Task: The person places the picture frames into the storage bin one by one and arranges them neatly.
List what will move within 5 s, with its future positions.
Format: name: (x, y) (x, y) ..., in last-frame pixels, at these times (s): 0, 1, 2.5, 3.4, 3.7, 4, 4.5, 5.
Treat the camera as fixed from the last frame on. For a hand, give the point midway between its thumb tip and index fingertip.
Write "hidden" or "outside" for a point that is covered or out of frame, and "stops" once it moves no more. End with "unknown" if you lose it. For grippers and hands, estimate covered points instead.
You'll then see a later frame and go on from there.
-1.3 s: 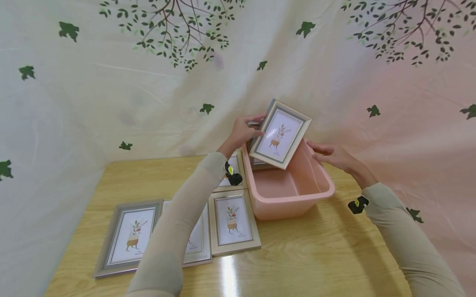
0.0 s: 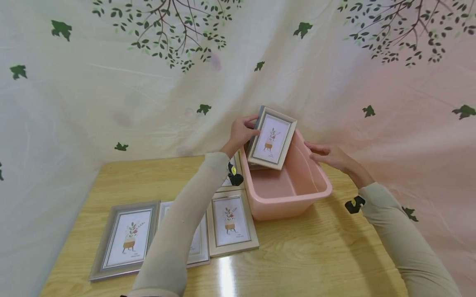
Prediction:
champagne-gold picture frame: (272, 138) (270, 151) (267, 150) stops
left hand: (260, 124) (259, 130) (253, 132) (252, 131) (249, 128) (242, 127) (220, 138) (208, 153)

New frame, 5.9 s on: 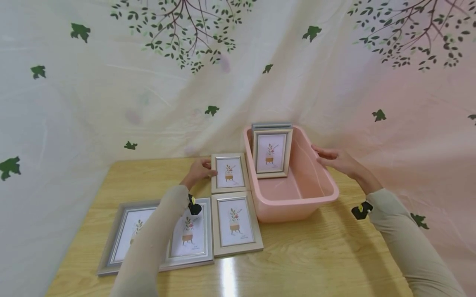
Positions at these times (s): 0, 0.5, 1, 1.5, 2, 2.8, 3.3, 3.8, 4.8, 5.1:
cream wooden picture frame: (229, 172) (229, 172) (229, 172) (229, 171) (228, 169) (226, 164) (224, 162) (221, 160) (213, 156) (210, 152)
left hand: (216, 168) (219, 171) (219, 172) (218, 168) (217, 166) (213, 161) (209, 158) (206, 155) (198, 154) (195, 149)

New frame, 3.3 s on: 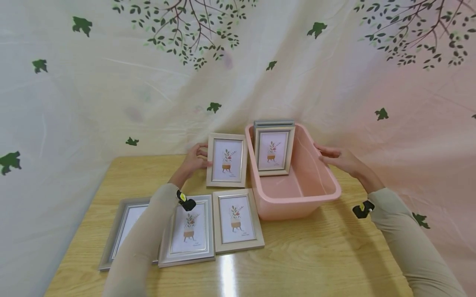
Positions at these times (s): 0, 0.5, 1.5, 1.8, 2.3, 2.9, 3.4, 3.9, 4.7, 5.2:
cream wooden picture frame: (227, 160) (223, 158) (215, 154) (213, 150) (217, 136) (231, 123) (247, 111) (274, 113) (286, 129) (288, 138)
left hand: (211, 155) (208, 153) (200, 151) (197, 147) (199, 133) (209, 118) (224, 107) (252, 109) (267, 123) (272, 130)

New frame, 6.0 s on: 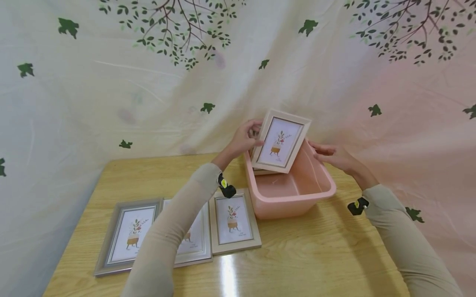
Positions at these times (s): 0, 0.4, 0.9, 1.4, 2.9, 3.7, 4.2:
cream wooden picture frame: (281, 142) (280, 144) (278, 144) (276, 146) (272, 159) (269, 153) (268, 153)

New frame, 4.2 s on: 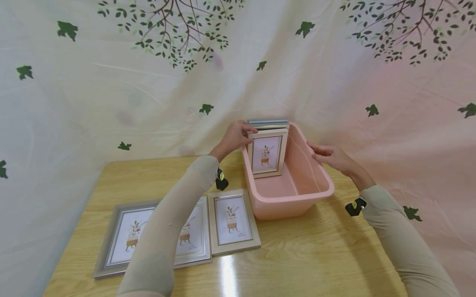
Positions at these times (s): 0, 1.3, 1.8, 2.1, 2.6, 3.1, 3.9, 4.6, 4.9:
left hand: (256, 137) (251, 137) (230, 149) (219, 173) (217, 192) (218, 197) (220, 195) (220, 187) (217, 186)

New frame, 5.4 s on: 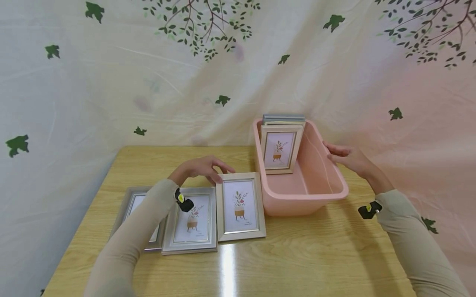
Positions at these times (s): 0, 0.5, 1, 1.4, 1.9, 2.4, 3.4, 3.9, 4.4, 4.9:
cream wooden picture frame: (240, 205) (239, 194) (238, 188) (239, 187) (235, 183) (229, 175) (236, 145) (246, 129) (276, 119) (295, 121)
left hand: (229, 177) (228, 168) (226, 162) (227, 160) (225, 156) (219, 148) (221, 115) (228, 96) (257, 91) (277, 96)

